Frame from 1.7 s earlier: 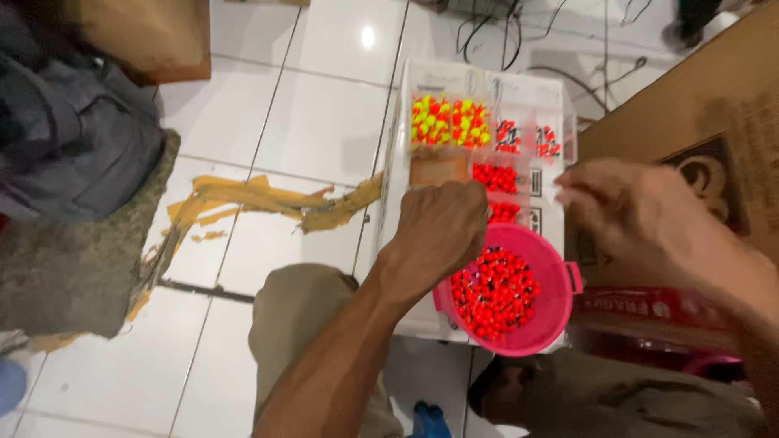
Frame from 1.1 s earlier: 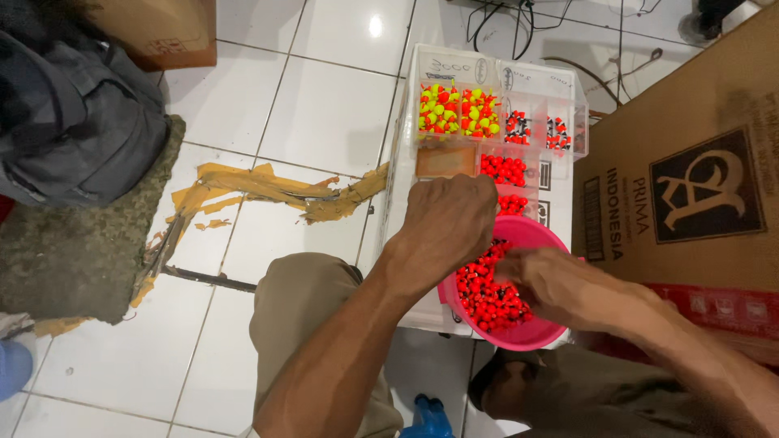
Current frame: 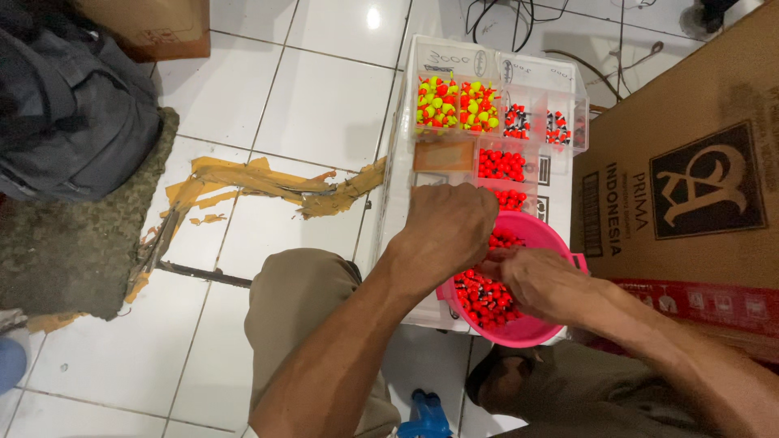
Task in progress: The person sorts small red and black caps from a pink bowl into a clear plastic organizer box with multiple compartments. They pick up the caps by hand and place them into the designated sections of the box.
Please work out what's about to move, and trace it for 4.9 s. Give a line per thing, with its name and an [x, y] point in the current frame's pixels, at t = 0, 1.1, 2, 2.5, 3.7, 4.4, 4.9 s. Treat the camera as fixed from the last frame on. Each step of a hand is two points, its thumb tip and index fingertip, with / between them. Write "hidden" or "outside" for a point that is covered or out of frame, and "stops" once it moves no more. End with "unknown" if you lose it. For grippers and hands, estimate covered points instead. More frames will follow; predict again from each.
left hand: [473, 224]/[473, 215] [477, 238]/[472, 213] [491, 240]/[490, 243] [527, 219]/[507, 236] [498, 173]/[469, 192] [499, 177]/[470, 192] [495, 180]/[473, 195]
right hand: [511, 291]/[475, 279] [486, 283]/[492, 290] [508, 255]/[492, 262] [515, 235]/[514, 233] [548, 122]/[548, 126] [530, 300]/[517, 304] [491, 293]/[499, 296]

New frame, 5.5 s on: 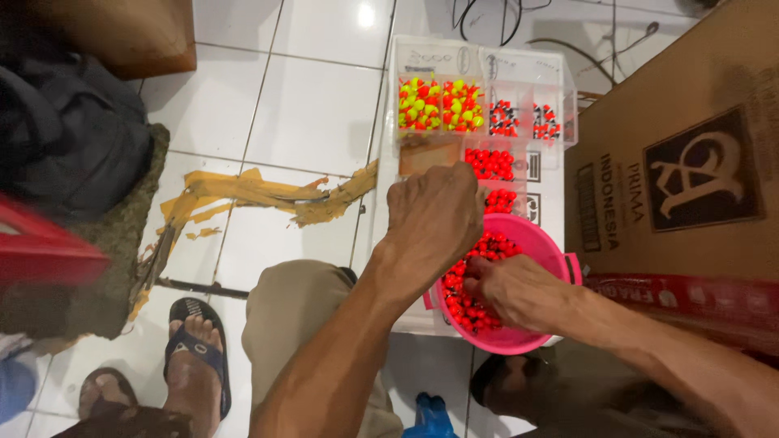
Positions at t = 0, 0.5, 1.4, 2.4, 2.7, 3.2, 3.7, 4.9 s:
left hand: [475, 190]/[456, 205] [506, 231]/[488, 231] [491, 232]/[480, 243] [469, 201]/[460, 218] [476, 214]/[467, 213] [478, 228]/[475, 230] [470, 235]/[473, 230] [503, 240]/[502, 242]
right hand: [484, 297]/[480, 295] [520, 214]/[517, 218] [510, 228]/[498, 223] [576, 145]/[568, 152] [515, 295]/[503, 293] [484, 301]/[464, 293] [506, 292]/[492, 300] [525, 238]/[512, 249]

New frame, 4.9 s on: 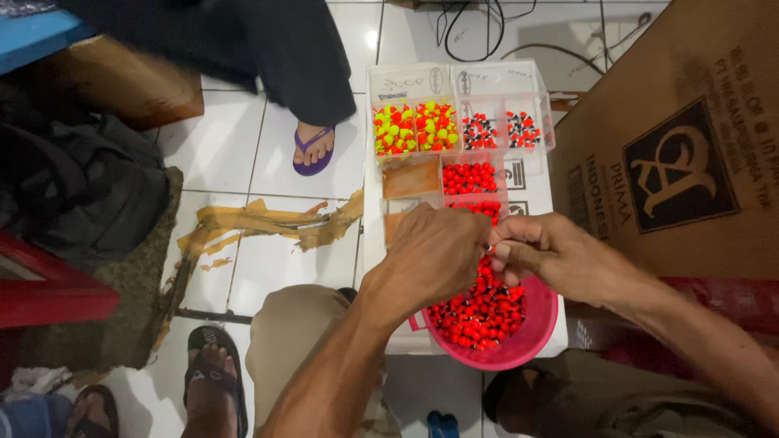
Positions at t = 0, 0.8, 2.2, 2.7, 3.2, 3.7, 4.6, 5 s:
small red and black cap: [489, 249] [509, 116] hidden hidden hidden hidden hidden hidden
small red and black cap: hidden hidden hidden [484, 234] [483, 228] [505, 183] hidden hidden
left hand: [470, 253]/[470, 255] [467, 213]/[452, 231] [460, 206]/[439, 225] [458, 221]/[455, 235] [469, 229]/[458, 243] [456, 214]/[446, 233] [435, 255]/[449, 257] [451, 252]/[462, 255]
right hand: [495, 249]/[485, 261] [505, 142]/[507, 143] [489, 302]/[475, 302] [501, 235]/[481, 230] [488, 235]/[475, 224] [514, 194]/[503, 184] [528, 141]/[522, 125] [521, 289]/[496, 277]

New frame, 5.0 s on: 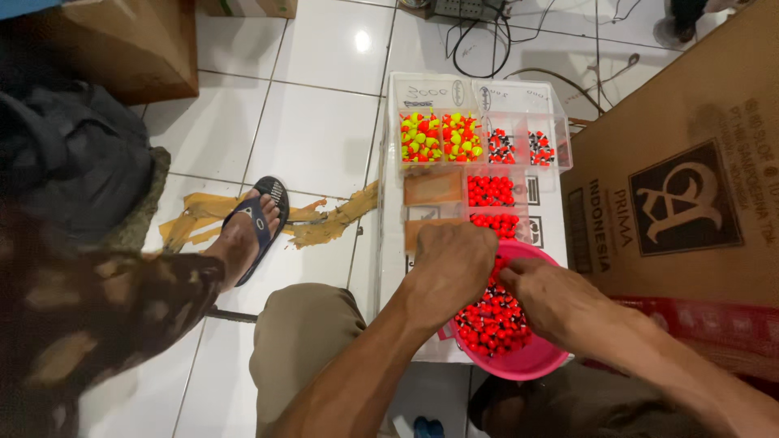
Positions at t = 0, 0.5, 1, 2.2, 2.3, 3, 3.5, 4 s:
left hand: [470, 260]/[478, 263] [469, 263]/[480, 257] [476, 266]/[483, 258] [501, 229]/[491, 241] [500, 232]/[494, 240] [459, 219]/[453, 231] [443, 218]/[434, 233] [430, 210]/[425, 222]
right hand: [531, 300]/[506, 287] [499, 324]/[468, 311] [510, 311]/[508, 320] [526, 232]/[511, 215] [521, 230]/[510, 216] [504, 244]/[496, 244] [525, 162]/[528, 164] [524, 160]/[517, 152]

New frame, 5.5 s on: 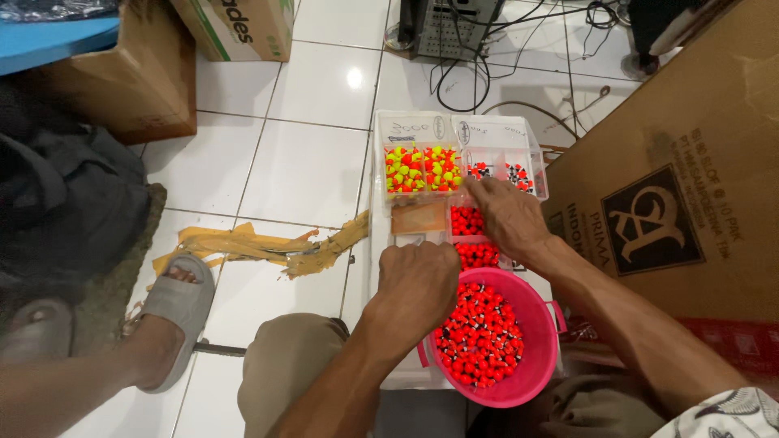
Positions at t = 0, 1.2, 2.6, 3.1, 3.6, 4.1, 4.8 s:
left hand: [440, 284]/[434, 273] [436, 269]/[428, 267] [445, 264]/[433, 268] [478, 281]/[466, 300] [498, 240]/[512, 253] [492, 257]/[482, 278] [474, 224]/[468, 238]
right hand: [487, 204]/[468, 187] [509, 289]/[501, 289] [473, 324]/[469, 320] [493, 297]/[490, 292] [507, 249]/[510, 236] [501, 267]/[506, 230] [537, 207]/[532, 205]

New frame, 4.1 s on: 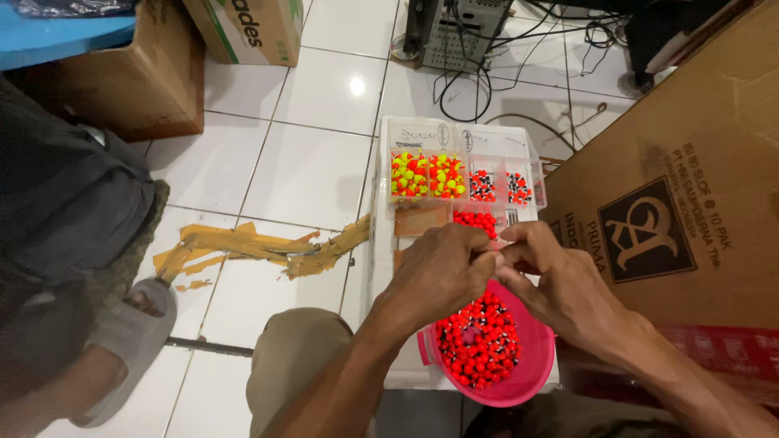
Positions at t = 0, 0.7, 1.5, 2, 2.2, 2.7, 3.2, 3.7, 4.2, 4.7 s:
small red and black cap: hidden hidden hidden hidden hidden hidden hidden [488, 270] [526, 230] hidden
left hand: [493, 257]/[483, 278] [477, 226]/[469, 239] [461, 221]/[443, 243] [468, 233]/[450, 242] [472, 231]/[449, 241] [460, 254]/[450, 265] [469, 291]/[469, 287] [470, 278]/[473, 274] [465, 229]/[451, 246] [461, 228]/[451, 239]
right hand: [500, 269]/[506, 233] [535, 214]/[530, 212] [501, 244]/[491, 243] [499, 318]/[485, 306] [490, 318]/[477, 303] [487, 304]/[469, 298] [485, 288]/[474, 292] [486, 286]/[477, 268] [525, 237]/[522, 232] [496, 219]/[491, 208]

